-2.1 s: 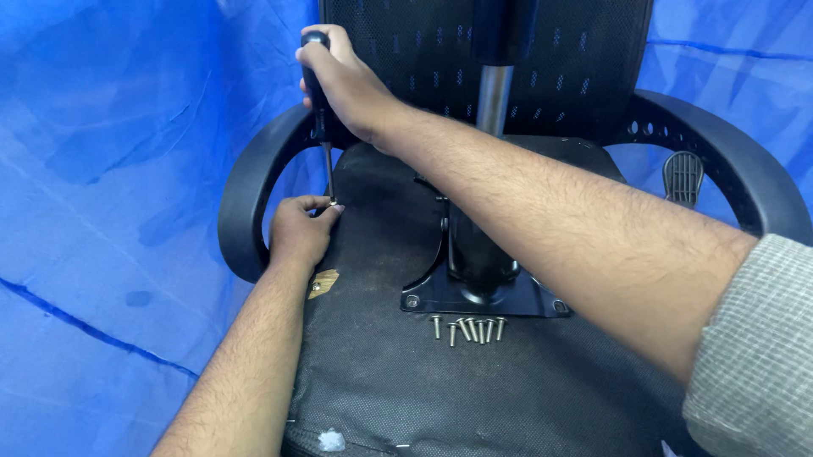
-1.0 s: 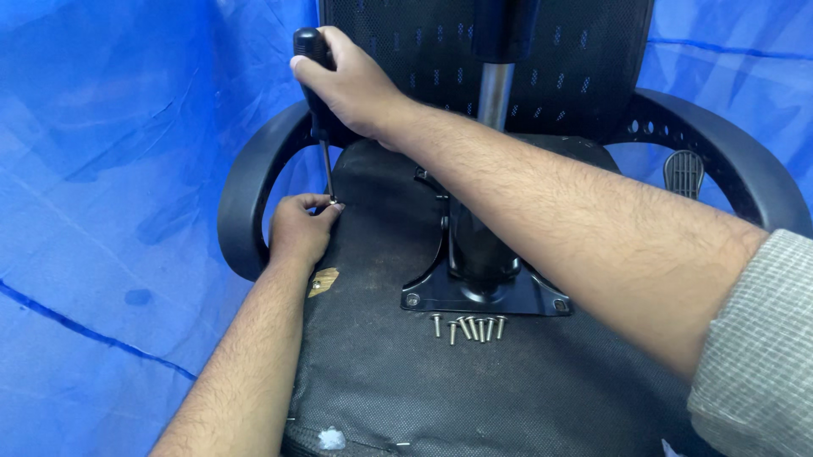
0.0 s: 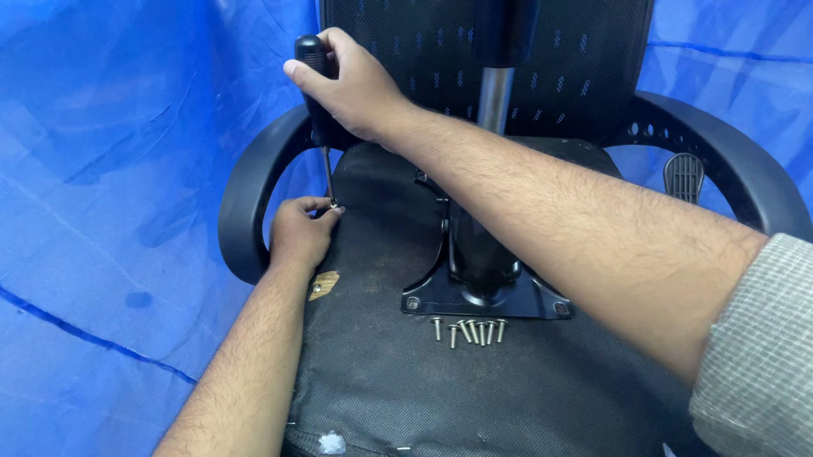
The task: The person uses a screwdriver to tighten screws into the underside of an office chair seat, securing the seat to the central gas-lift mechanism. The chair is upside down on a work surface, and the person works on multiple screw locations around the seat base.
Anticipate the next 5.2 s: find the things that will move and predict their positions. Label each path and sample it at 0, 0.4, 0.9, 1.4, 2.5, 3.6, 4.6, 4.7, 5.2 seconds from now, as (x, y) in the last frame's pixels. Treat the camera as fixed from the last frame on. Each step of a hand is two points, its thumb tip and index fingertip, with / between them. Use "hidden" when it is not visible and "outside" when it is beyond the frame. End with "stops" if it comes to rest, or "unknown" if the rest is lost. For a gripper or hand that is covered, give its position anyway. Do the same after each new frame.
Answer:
right hand: (287, 68)/(304, 56) (298, 59)/(299, 45) (297, 64)/(308, 54) (295, 67)/(316, 56) (290, 78)/(309, 59) (306, 62)/(309, 37) (305, 63)/(307, 42) (301, 69)/(311, 56) (289, 70)/(313, 66)

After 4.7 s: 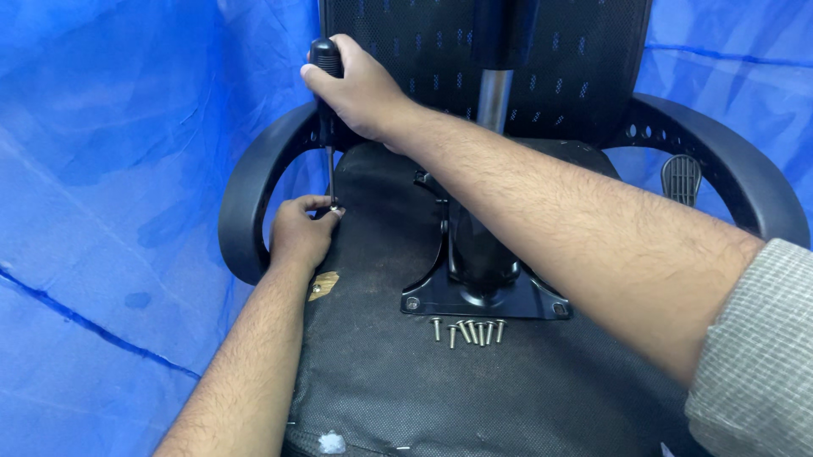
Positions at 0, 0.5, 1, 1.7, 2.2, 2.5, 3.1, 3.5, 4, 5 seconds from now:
right hand: (303, 71)/(313, 58) (291, 72)/(314, 67) (298, 76)/(323, 59) (287, 74)/(308, 54) (293, 62)/(307, 43) (285, 74)/(310, 65) (289, 68)/(308, 55) (284, 76)/(306, 67) (283, 75)/(306, 65) (292, 67)/(312, 54)

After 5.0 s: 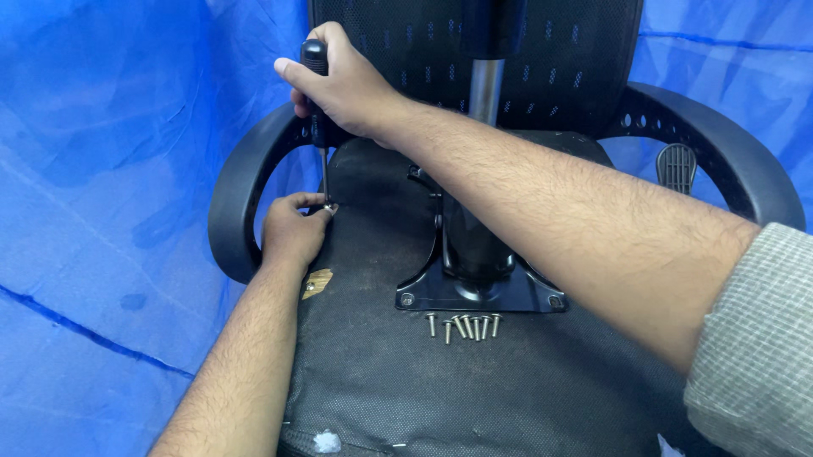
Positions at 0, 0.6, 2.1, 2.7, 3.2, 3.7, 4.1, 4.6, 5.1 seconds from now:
right hand: (283, 65)/(302, 51) (287, 60)/(296, 40) (292, 69)/(298, 38) (285, 71)/(300, 62) (284, 75)/(305, 58) (287, 68)/(301, 54) (285, 77)/(293, 61) (281, 73)/(300, 58) (294, 87)/(306, 58)

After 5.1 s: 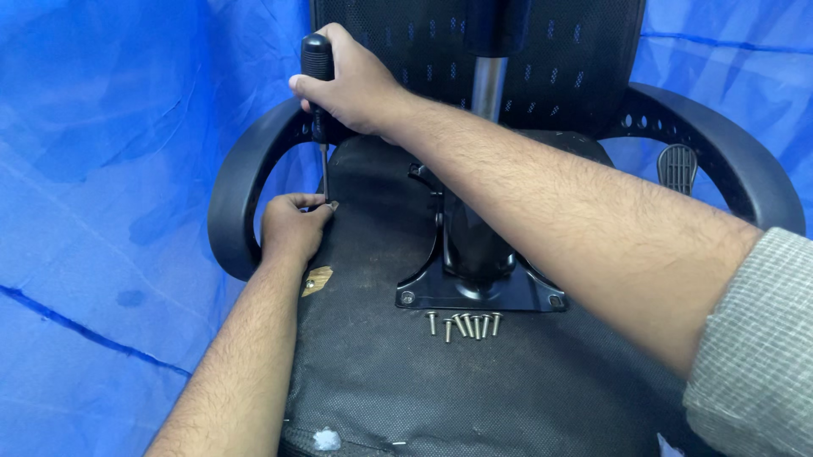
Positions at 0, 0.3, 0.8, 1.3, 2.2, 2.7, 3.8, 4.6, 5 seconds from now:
right hand: (295, 83)/(307, 54) (295, 67)/(297, 44) (283, 61)/(289, 50) (288, 68)/(300, 56) (288, 74)/(295, 44) (295, 69)/(293, 31) (284, 77)/(292, 25) (287, 76)/(293, 20) (296, 83)/(293, 34)

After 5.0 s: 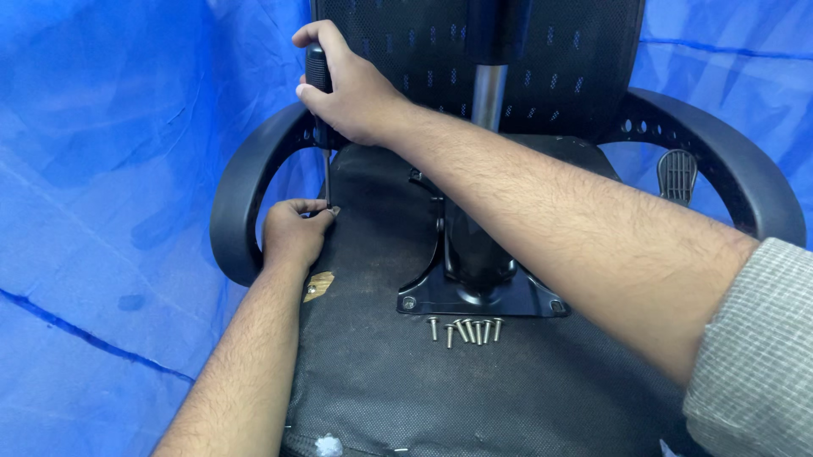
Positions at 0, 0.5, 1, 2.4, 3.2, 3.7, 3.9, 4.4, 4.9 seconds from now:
right hand: (302, 89)/(301, 40) (303, 77)/(310, 30) (305, 71)/(316, 37) (294, 85)/(315, 59) (287, 81)/(309, 59) (290, 81)/(311, 65) (300, 80)/(313, 58) stops

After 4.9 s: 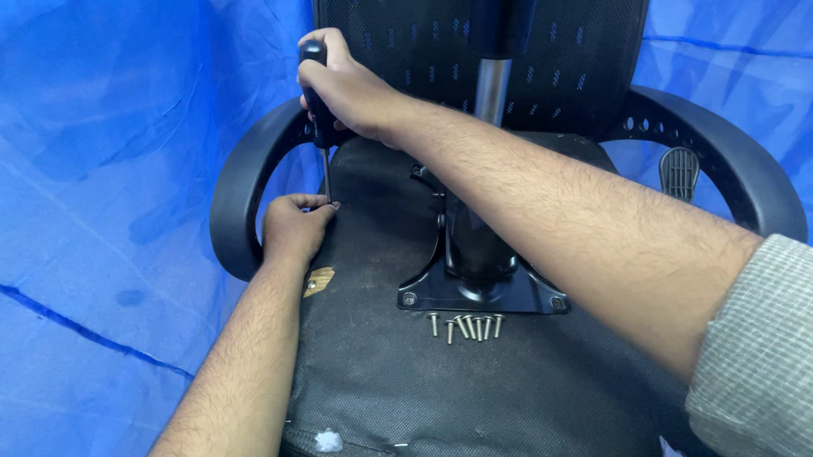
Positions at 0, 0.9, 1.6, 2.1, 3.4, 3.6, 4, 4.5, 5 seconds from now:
right hand: (301, 78)/(307, 50) (288, 89)/(313, 65) (292, 75)/(305, 68) (293, 79)/(298, 46) (290, 88)/(292, 58) (289, 83)/(263, 29) (304, 85)/(287, 29) (302, 76)/(289, 39) (310, 88)/(296, 43)

